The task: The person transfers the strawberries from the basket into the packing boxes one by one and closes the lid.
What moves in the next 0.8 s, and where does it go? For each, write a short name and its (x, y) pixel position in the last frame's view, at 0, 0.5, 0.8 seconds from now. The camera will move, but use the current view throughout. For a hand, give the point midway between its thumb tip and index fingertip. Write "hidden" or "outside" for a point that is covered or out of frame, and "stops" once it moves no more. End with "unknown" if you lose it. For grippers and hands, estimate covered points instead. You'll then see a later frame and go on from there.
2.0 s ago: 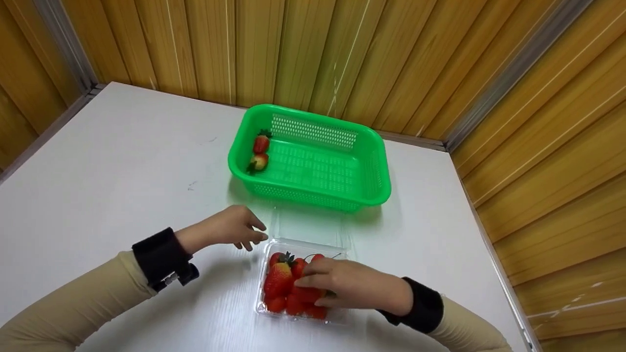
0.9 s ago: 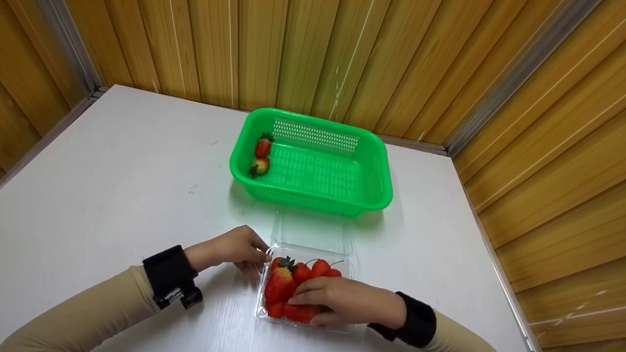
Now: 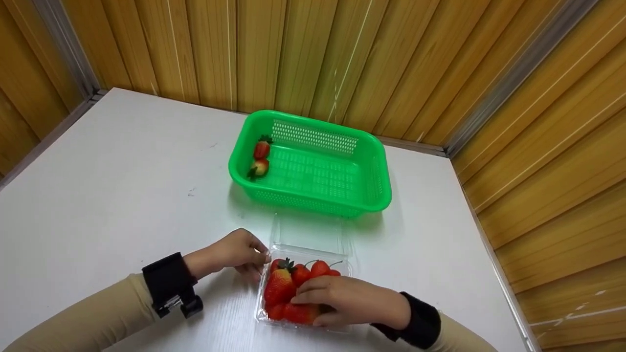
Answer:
left hand: (276, 265) (268, 247) unknown
right hand: (309, 317) (314, 267) unknown

